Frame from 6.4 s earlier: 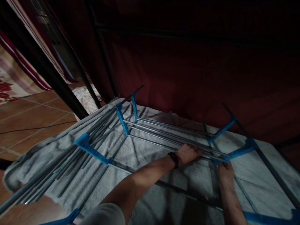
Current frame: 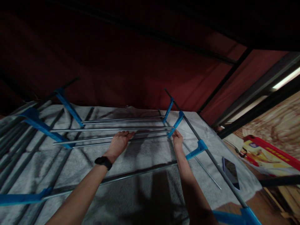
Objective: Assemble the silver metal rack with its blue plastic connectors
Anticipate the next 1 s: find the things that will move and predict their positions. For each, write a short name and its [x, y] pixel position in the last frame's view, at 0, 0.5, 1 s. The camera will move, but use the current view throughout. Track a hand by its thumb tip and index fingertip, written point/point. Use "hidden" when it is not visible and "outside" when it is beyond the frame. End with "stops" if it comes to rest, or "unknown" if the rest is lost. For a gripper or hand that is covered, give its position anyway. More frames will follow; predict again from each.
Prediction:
thin silver metal rod: [116, 137] [124, 133] [129, 132]

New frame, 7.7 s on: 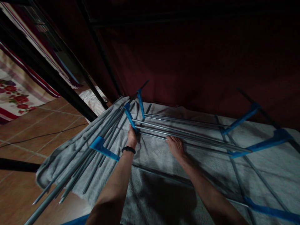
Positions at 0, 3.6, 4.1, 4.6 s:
silver metal rack with blue connectors: [176, 159] [173, 148] stops
thin silver metal rod: [179, 137] [165, 130] stops
left hand: [130, 125]/[137, 128] [247, 143]/[254, 142] [248, 144]/[255, 141] [245, 145]/[251, 141]
right hand: [167, 142]/[166, 140] [267, 145]/[248, 136] [266, 144]/[248, 137] [264, 145]/[245, 135]

